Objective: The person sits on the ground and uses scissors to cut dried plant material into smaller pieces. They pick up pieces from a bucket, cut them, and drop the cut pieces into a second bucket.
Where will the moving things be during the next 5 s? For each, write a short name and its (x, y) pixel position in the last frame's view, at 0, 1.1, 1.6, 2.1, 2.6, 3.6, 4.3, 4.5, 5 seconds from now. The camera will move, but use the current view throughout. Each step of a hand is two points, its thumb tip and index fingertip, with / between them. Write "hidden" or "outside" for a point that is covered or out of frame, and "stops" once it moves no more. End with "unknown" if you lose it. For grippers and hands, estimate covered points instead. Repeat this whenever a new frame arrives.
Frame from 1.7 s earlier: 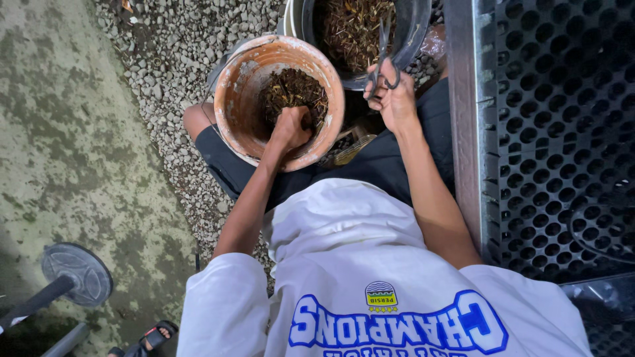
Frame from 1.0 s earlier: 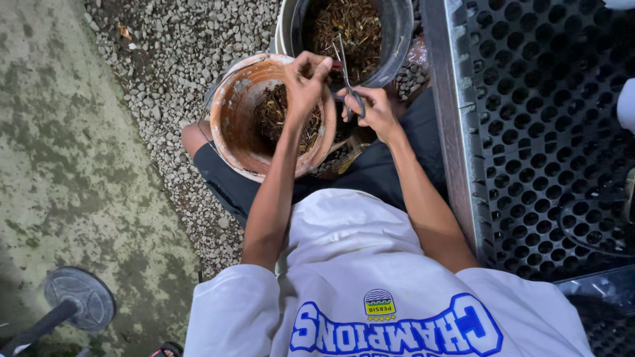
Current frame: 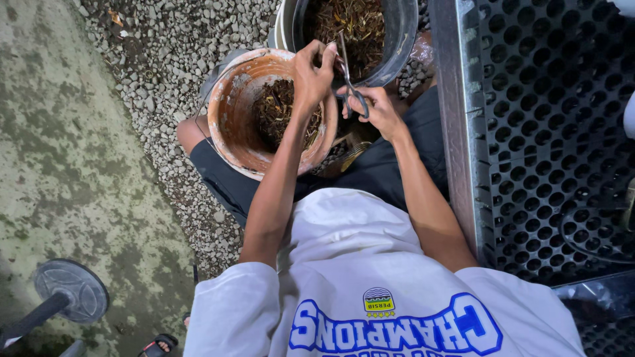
metal scissors with dark handles: (348, 81) (355, 80) (349, 84) (348, 85) (352, 87) (363, 78) (358, 80) (352, 84) (351, 81)
brown dried plant piece: hidden hidden hidden hidden hidden hidden hidden (273, 87) (333, 50)
left hand: (332, 44)/(332, 62) (330, 47)/(333, 47) (339, 52)/(332, 60) (337, 50)/(330, 58) (338, 59)/(336, 60) (305, 45)/(300, 62) (284, 96)/(274, 85) (279, 86)/(274, 76) (328, 44)/(327, 42)
right hand: (348, 99)/(338, 95) (354, 90)/(346, 98) (350, 94)/(340, 102) (341, 100)/(342, 102) (346, 96)/(347, 101) (360, 83)/(352, 95) (350, 95)/(349, 99) (348, 99)/(348, 95) (347, 101)/(343, 91)

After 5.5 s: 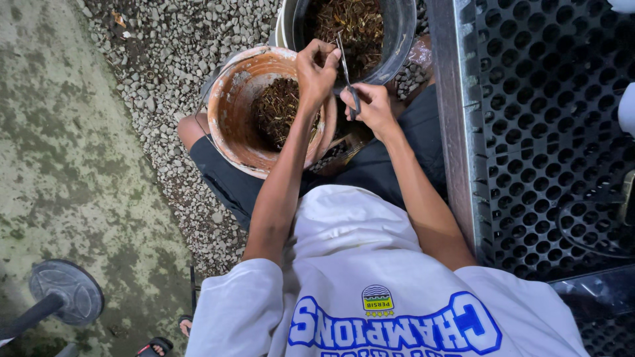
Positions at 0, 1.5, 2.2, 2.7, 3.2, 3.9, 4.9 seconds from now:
metal scissors with dark handles: (347, 79) (362, 73) (348, 81) (346, 83) (347, 82) (346, 85) (360, 78)
thin dried plant piece: hidden hidden (297, 77) (328, 45) (332, 49) (330, 47) hidden
left hand: (337, 51)/(336, 52) (300, 60)/(299, 63) (299, 81)/(304, 74) (329, 56)/(325, 57) (330, 55)/(327, 53) (331, 50)/(325, 50) (298, 105)/(302, 100)
right hand: (343, 93)/(340, 96) (355, 81)/(349, 88) (341, 100)/(341, 101) (338, 102)/(341, 105) (340, 97)/(343, 101) (340, 101)/(342, 104) (353, 85)/(350, 94)

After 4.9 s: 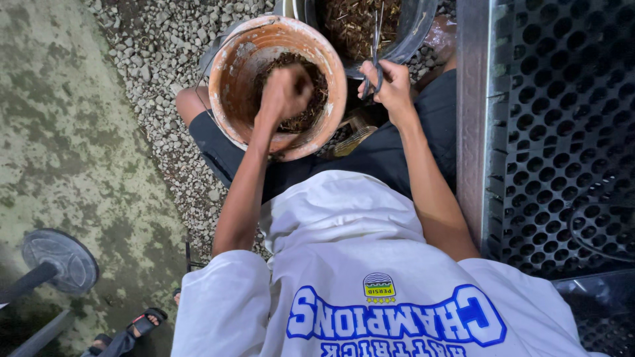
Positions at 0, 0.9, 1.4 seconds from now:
metal scissors with dark handles: (375, 59) (373, 57) (360, 62)
thin dried plant piece: hidden (302, 74) (345, 28)
left hand: (306, 84)/(311, 79) (305, 79)/(303, 66) (337, 41)/(337, 38)
right hand: (366, 65)/(362, 75) (362, 68)/(360, 75) (352, 89)/(352, 78)

